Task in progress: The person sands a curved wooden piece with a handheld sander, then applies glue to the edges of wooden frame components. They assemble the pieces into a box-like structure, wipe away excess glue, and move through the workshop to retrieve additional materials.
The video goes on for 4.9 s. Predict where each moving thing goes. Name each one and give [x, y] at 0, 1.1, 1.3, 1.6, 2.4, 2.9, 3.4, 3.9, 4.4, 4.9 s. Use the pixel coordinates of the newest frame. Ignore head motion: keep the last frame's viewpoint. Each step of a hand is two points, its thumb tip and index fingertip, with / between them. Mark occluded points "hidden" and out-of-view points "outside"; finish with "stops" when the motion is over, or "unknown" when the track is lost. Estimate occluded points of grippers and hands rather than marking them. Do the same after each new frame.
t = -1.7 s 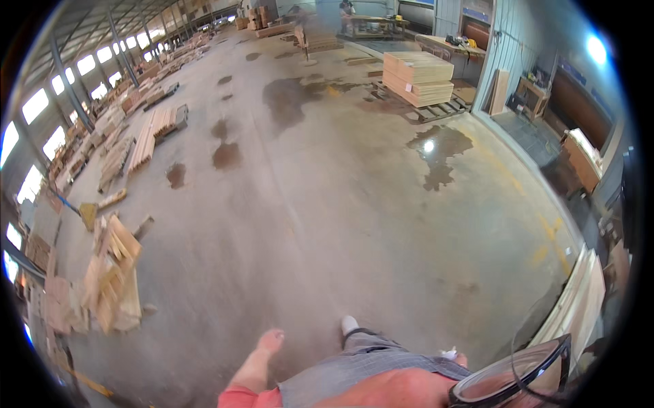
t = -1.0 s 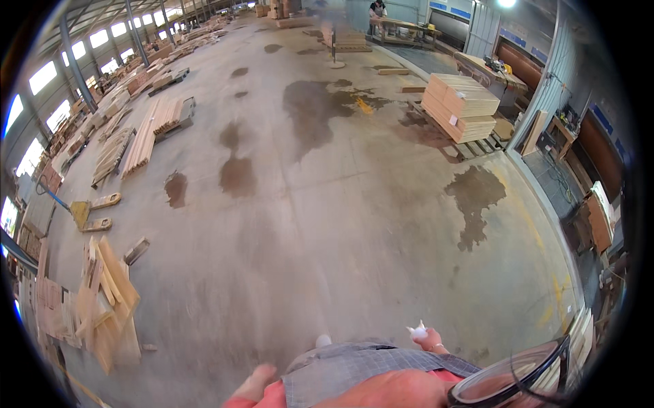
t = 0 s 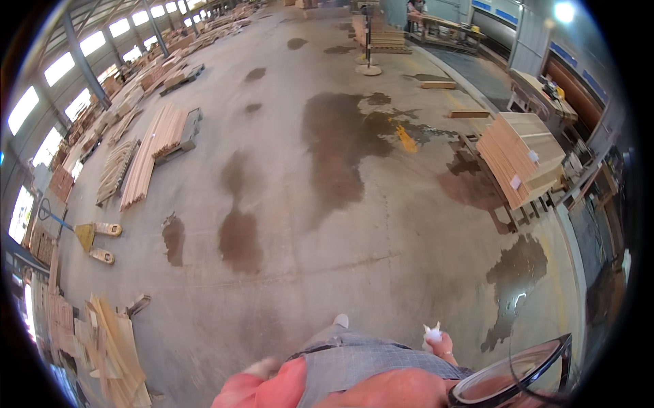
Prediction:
bunch of used white glue bottles: [432, 335] [447, 179] [458, 194] [466, 164] [456, 116] [451, 87] [450, 88] [447, 68] [438, 58] [440, 52]
left hand: [284, 359]/[282, 359] [333, 202]/[330, 208] [363, 136]/[361, 139] [373, 116]/[371, 119] [388, 76]/[386, 79] [413, 41]/[411, 43] [398, 61]/[397, 63] [405, 53]/[404, 54] [400, 47]/[399, 48] [407, 39]/[406, 41]
right hand: [425, 342]/[436, 335] [445, 180]/[452, 182] [455, 195]/[462, 200] [462, 163]/[467, 168] [454, 115]/[459, 119] [449, 86]/[453, 87] [449, 87]/[453, 90] [444, 67]/[447, 69] [436, 57]/[440, 59] [441, 65]/[443, 67]

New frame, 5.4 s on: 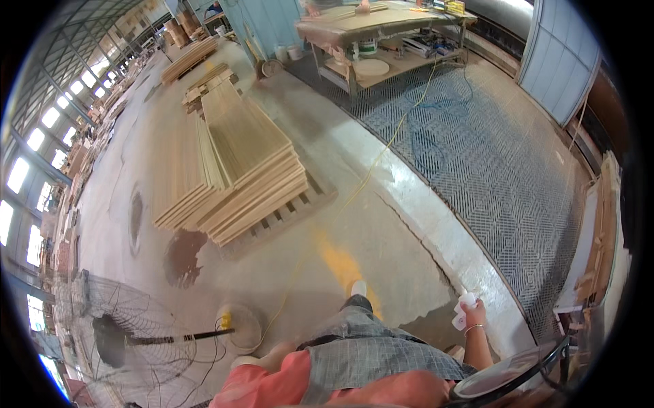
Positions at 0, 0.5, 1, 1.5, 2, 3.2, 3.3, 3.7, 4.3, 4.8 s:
bunch of used white glue bottles: [465, 306] [438, 212] [376, 125] [350, 85] [338, 63] [279, 41] [278, 39] [273, 43] [270, 37] [272, 34]
left hand: [299, 345]/[296, 344] [386, 202]/[386, 202] [358, 117]/[368, 121] [334, 68]/[341, 79] [334, 56]/[330, 60] [275, 36]/[279, 37] [273, 34]/[276, 35] [271, 39]/[271, 41] [270, 32]/[272, 36] [270, 30]/[273, 33]
right hand: [462, 305]/[470, 299] [438, 209]/[435, 204] [375, 110]/[371, 116] [348, 79]/[347, 84] [337, 63]/[337, 66] [286, 37]/[285, 42] [284, 37]/[284, 42] [271, 40]/[274, 44] [277, 27]/[277, 33] [285, 33]/[286, 38]

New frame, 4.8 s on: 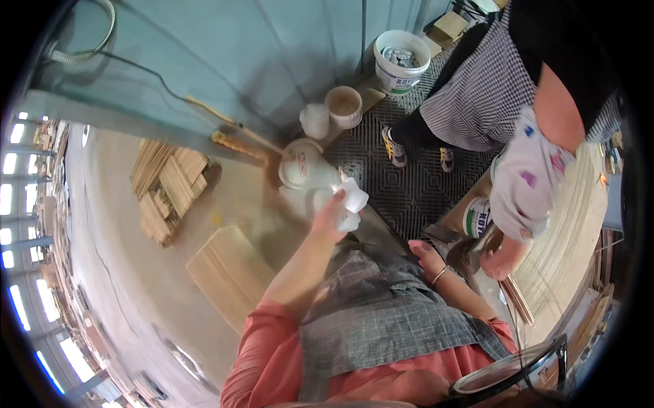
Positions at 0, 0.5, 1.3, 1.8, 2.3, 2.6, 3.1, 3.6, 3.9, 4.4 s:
bunch of used white glue bottles: [348, 202] [329, 161] [343, 110] stops
small white plastic glue bottles: hidden hidden hidden hidden hidden hidden [301, 116] [353, 169] [357, 162] [352, 170]
left hand: [341, 191]/[348, 190] [323, 142]/[328, 148] [331, 125]/[330, 126] [321, 124]/[313, 111] [319, 124]/[314, 116] [319, 124]/[314, 117] [306, 121]/[299, 122] [344, 179]/[347, 161] [315, 126]/[316, 116] [317, 128]/[312, 120]
right hand: [411, 245]/[406, 243] [336, 240]/[351, 229] [316, 227]/[327, 216] [321, 228]/[330, 217] [324, 230]/[333, 218] [326, 231]/[334, 220] [327, 230]/[337, 216] [350, 166]/[355, 170] [361, 163]/[357, 159] [355, 171]/[351, 169]

